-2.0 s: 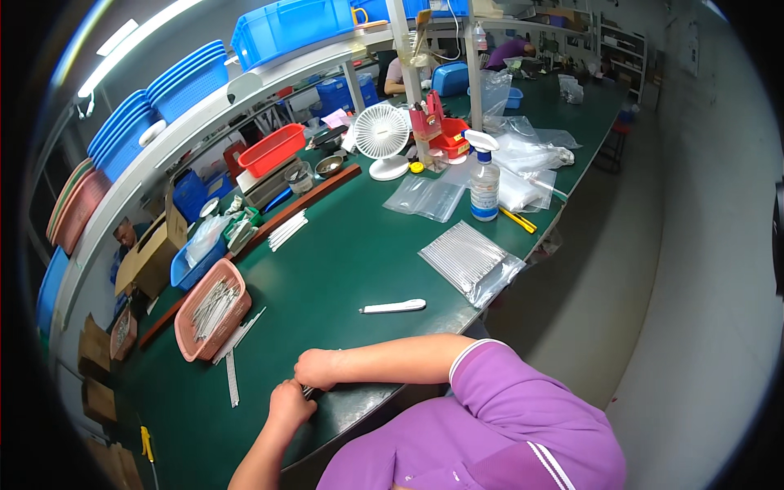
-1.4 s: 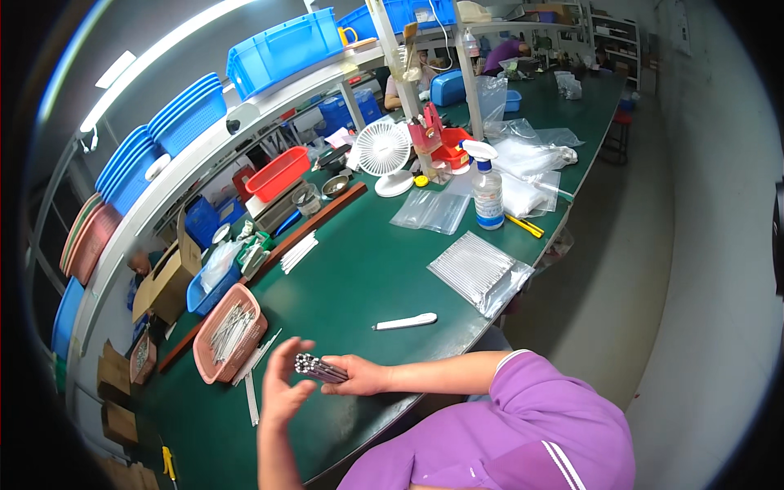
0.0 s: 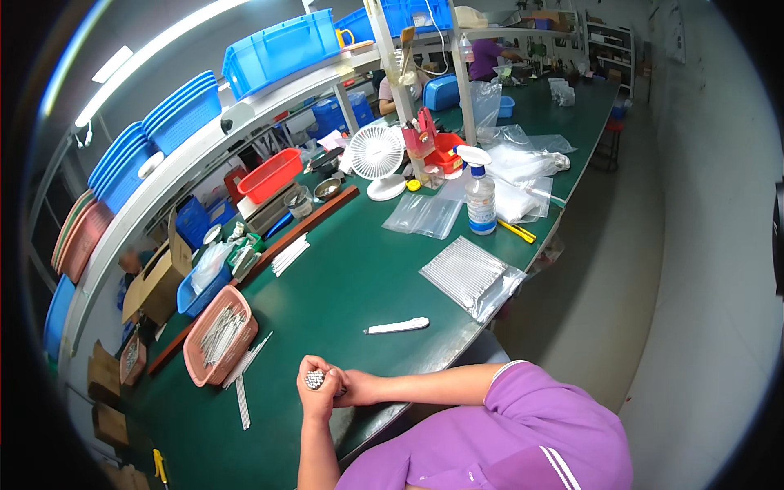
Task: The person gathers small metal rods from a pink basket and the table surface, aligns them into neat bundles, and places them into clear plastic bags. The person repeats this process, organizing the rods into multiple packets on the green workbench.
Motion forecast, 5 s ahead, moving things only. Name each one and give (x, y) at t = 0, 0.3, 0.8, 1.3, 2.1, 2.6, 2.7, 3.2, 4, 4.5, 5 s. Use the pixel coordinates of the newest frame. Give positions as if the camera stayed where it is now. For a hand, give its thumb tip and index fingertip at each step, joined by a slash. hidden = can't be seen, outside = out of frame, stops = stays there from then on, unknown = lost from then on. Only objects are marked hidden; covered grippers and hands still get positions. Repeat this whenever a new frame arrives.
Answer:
bundle of metal rods: (321, 382) (318, 378) (328, 362) (333, 360) (322, 357) (340, 354) (340, 353) (330, 369) (310, 370) (310, 387) (317, 382)
clear plastic zip bag: (421, 216) (421, 216) (421, 216) (421, 216) (421, 216) (421, 216) (421, 216) (421, 216) (417, 217) (411, 216) (331, 306)
left hand: (335, 367)/(324, 366) (337, 363)/(323, 368) (335, 344)/(324, 346) (344, 351)/(332, 356) (285, 362)/(310, 347) (342, 332)/(333, 326) (340, 332)/(332, 322) (349, 356)/(338, 357) (314, 354)/(315, 360) (315, 373)/(316, 376) (323, 369)/(325, 367)
right hand: (328, 404)/(326, 392) (327, 400)/(322, 387) (329, 390)/(330, 375) (335, 390)/(328, 367) (303, 376)/(309, 369) (320, 360)/(316, 348) (321, 360)/(317, 348) (338, 391)/(326, 378) (440, 234)/(441, 235) (435, 220)/(436, 221) (316, 310)/(318, 301)

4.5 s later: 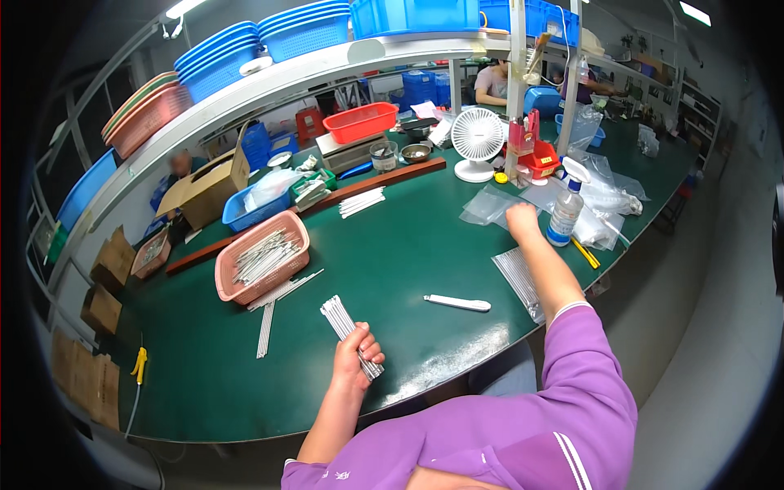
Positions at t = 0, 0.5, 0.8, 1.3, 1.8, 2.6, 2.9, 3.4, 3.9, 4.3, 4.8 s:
bundle of metal rods: (352, 336) (360, 333) (341, 336) (340, 344) (340, 343) (334, 340) (336, 336) (329, 337) (330, 338) (331, 339) (310, 347)
clear plastic zip bag: (492, 206) (402, 263) (367, 304) (362, 304) (378, 312) (367, 319) (363, 300) (355, 308) (342, 307) (353, 294) (346, 313)
left hand: (363, 323)/(361, 327) (373, 321)/(373, 321) (353, 321)/(351, 322) (351, 328)/(353, 330) (357, 330)/(358, 334) (353, 329)/(355, 337) (354, 328)/(356, 334) (346, 329)/(348, 334) (348, 330)/(350, 336) (351, 329)/(333, 320) (320, 332)/(315, 336)
right hand: (513, 217)/(513, 219) (386, 261)/(389, 254) (351, 323)/(352, 324) (362, 336)/(353, 326) (363, 343)/(353, 329) (361, 336)/(359, 330) (361, 331)/(367, 325) (354, 328)/(356, 322) (359, 314)/(365, 308) (368, 321)/(362, 314) (385, 323)/(373, 308)

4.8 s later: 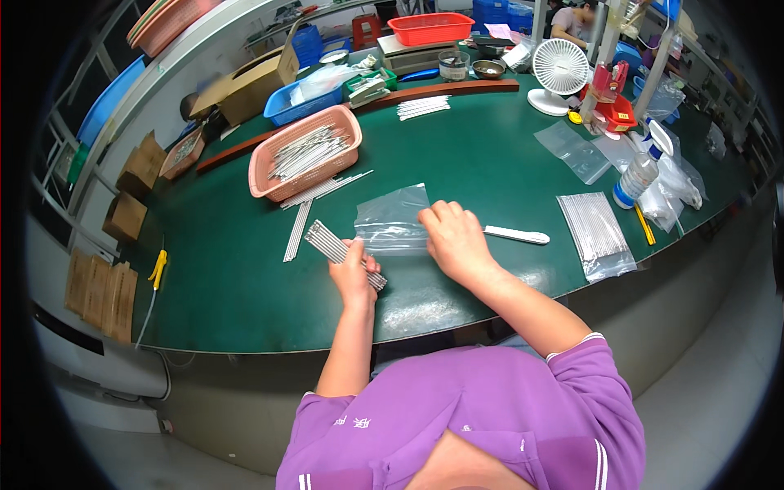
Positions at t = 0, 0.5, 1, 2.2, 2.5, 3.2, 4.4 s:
bundle of metal rods: (345, 255) (377, 273) (388, 267) (453, 273) (450, 269) (389, 221) (369, 239)
clear plastic zip bag: (393, 222) (402, 217) (402, 217) (443, 219) (414, 236) (378, 230) (370, 244)
left hand: (359, 240)/(353, 244) (405, 262)/(385, 240) (310, 243)/(309, 228) (421, 268)/(427, 229) (418, 280)/(428, 240) (410, 278)/(416, 239) (378, 256)/(371, 224)
right hand: (435, 241)/(425, 222) (359, 299)/(355, 268) (369, 286)/(374, 273) (432, 270)/(443, 278) (432, 277)/(428, 271) (405, 262)/(389, 234) (413, 248)/(409, 225)

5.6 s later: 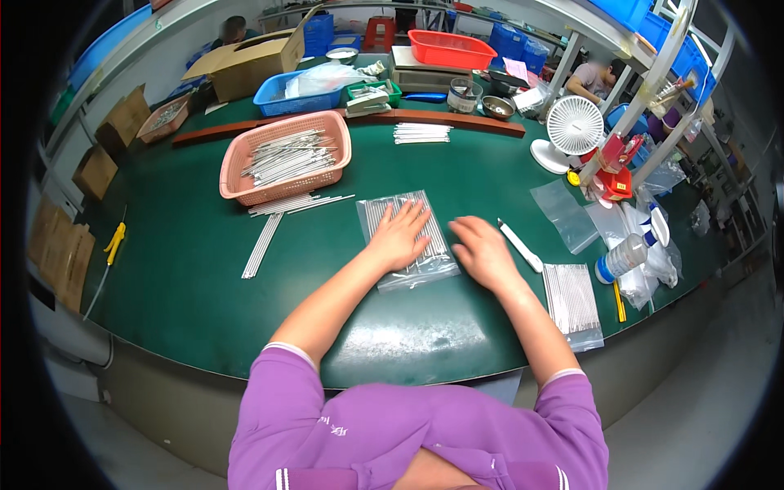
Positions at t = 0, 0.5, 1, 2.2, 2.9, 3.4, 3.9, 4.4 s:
bundle of metal rods: (404, 233) (370, 256) (394, 246) (429, 227) stops
clear plastic zip bag: (407, 240) (372, 262) (394, 253) (429, 237) stops
left hand: (428, 243)/(429, 213) (385, 268)/(394, 232) (417, 261)/(419, 219) (362, 242)/(365, 231) (295, 188)/(290, 173) (294, 181)/(299, 173) (296, 173)/(298, 171) (292, 167)/(295, 165)
right hand: (461, 250)/(462, 226) (426, 237)/(419, 218) (422, 279)/(418, 253) (452, 262)/(455, 236) unknown

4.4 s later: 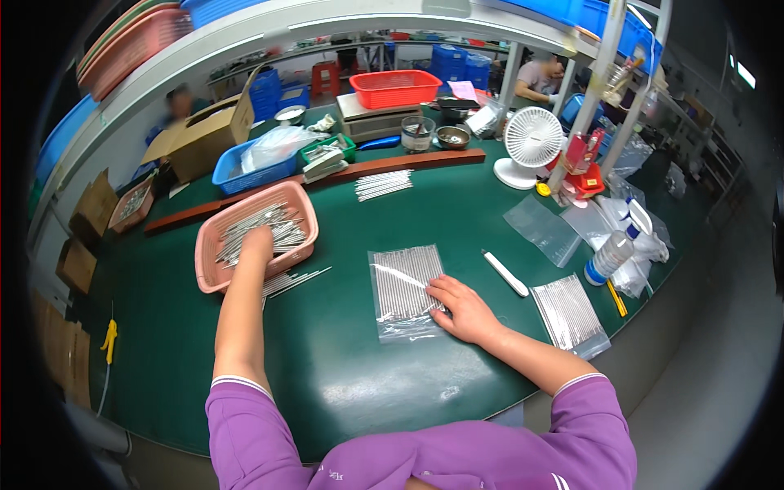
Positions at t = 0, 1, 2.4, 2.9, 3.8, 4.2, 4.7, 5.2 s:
bundle of metal rods: (408, 284) (410, 282) (440, 262) stops
clear plastic zip bag: (409, 293) (410, 291) (443, 270) stops
bundle of metal rods: hidden (250, 240) (345, 322) (344, 340) (363, 372) (371, 378) stops
small group of metal rods: (253, 330) (253, 330) (253, 330) (253, 330) (310, 370) (326, 388) stops
left hand: (264, 244)/(266, 241) (258, 245)/(260, 239) (369, 333)/(358, 316) (372, 353)/(367, 336) (321, 387)/(312, 377) (361, 409)/(340, 385) (377, 433)/(343, 392) (368, 430)/(338, 391)
right hand: (435, 312)/(432, 289) (386, 330)/(371, 308) (324, 354)/(325, 306) (323, 371)/(327, 349) (360, 389)/(348, 388) (389, 412)/(351, 395) (426, 383)/(377, 383) (378, 417)/(341, 388)

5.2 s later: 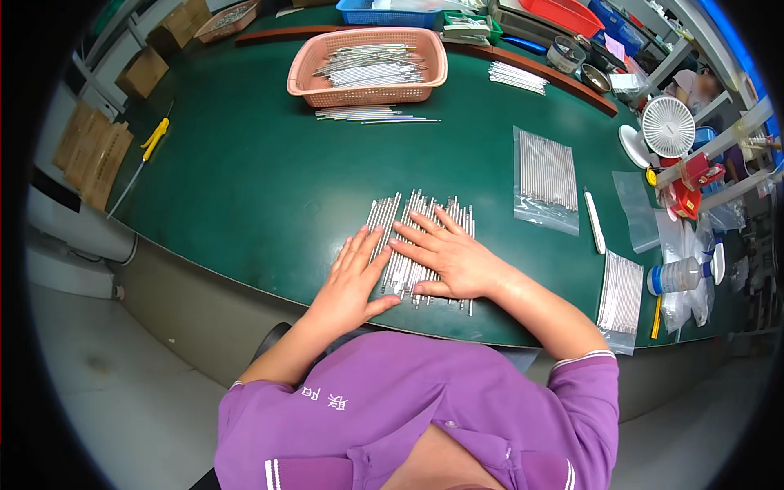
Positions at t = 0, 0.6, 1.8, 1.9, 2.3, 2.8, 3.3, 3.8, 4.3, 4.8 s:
small group of metal rods: (380, 230) (368, 235) (369, 224) (370, 224) (373, 231) (367, 242) stops
white utility knife: (594, 220) (594, 220) (594, 220) (594, 220) (594, 220) (594, 220) (594, 220) (594, 221) (482, 194) (447, 199)
left hand: (395, 300)/(389, 244) (376, 294)/(352, 231) (402, 324)/(430, 271) (401, 322)/(428, 268) (409, 328)/(439, 284) (439, 327)/(462, 289) (475, 320)/(475, 295) (470, 321)/(473, 293) (471, 324)/(481, 293) (464, 334)/(477, 293)
right hand: (415, 290)/(394, 243) (388, 288)/(369, 237) (410, 136)/(366, 159) (398, 142)/(355, 171) (435, 132)/(398, 150) (488, 268)/(486, 254) (487, 186)/(448, 193) (596, 215)/(604, 205) (498, 202)/(493, 190) (467, 205)/(458, 193)

